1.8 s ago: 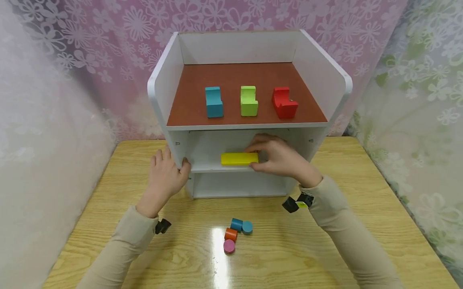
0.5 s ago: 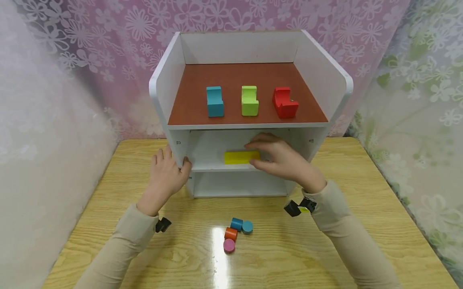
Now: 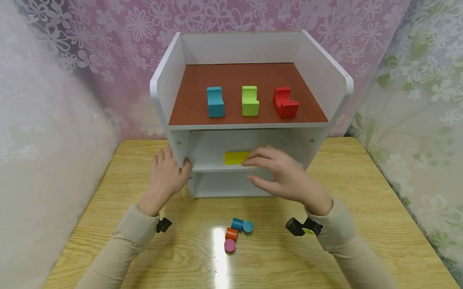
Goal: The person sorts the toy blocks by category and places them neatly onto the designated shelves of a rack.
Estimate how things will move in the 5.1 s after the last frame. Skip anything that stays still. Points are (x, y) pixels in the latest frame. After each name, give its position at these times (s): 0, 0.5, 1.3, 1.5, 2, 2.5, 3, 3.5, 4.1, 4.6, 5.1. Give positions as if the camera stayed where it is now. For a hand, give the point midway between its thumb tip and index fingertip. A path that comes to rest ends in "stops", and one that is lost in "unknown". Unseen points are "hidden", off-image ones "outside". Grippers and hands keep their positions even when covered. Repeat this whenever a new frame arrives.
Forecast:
pink cylinder block: (230, 246) (230, 246) (230, 246) (230, 246) (230, 245) (226, 240) (220, 221) (217, 198) (214, 187) stops
right hand: (250, 174) (240, 205) (232, 240) (232, 242) (231, 247) (228, 241) (223, 221) (220, 199) (218, 189) (215, 188) (219, 185)

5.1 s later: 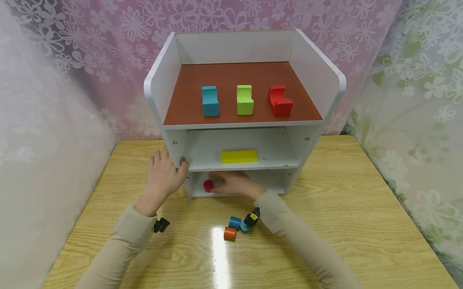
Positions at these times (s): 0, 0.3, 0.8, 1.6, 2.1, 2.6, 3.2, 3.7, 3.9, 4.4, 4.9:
light blue cylinder block: (245, 227) (245, 227) (245, 227) (245, 226) (246, 223) (241, 213) (230, 186) stops
right hand: (216, 184) (224, 189) (232, 204) (249, 226) (247, 225) (243, 213) (232, 186) (232, 184) (232, 184) (232, 182) (229, 195)

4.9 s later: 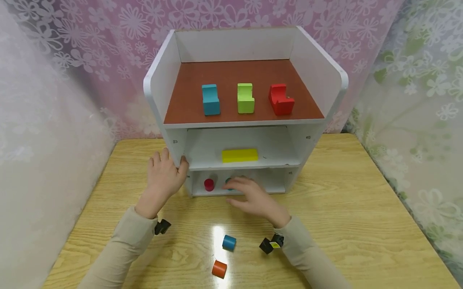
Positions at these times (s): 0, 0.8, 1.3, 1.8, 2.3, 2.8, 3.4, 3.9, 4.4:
orange cylinder block: (219, 269) (219, 269) (219, 269) (218, 267) (217, 264) (218, 256) (227, 233) (238, 211) (250, 191)
right hand: (230, 194) (214, 247) (220, 264) (221, 267) (215, 266) (216, 257) (225, 234) (237, 212) (249, 191)

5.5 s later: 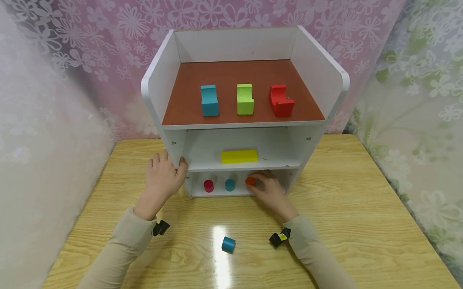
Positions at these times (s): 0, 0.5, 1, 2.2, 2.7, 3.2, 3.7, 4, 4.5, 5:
dark blue cylinder block: (229, 245) (229, 245) (229, 245) (229, 245) (228, 244) (228, 242) (234, 226) (238, 214) (248, 193) (261, 183)
right hand: (253, 181) (253, 183) (254, 181) (223, 242) (227, 248) (226, 243) (231, 226) (237, 216) (249, 194) (263, 182)

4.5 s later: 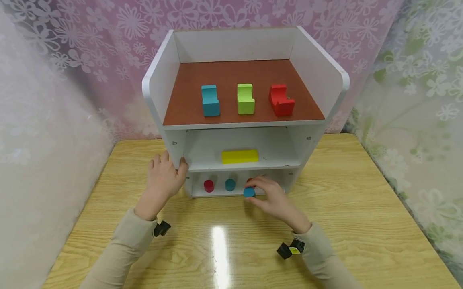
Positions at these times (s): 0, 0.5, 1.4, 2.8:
dark blue cylinder block: (249, 193) (261, 182) (268, 184) (268, 184)
right hand: (250, 194) (263, 182) (270, 182) (280, 183)

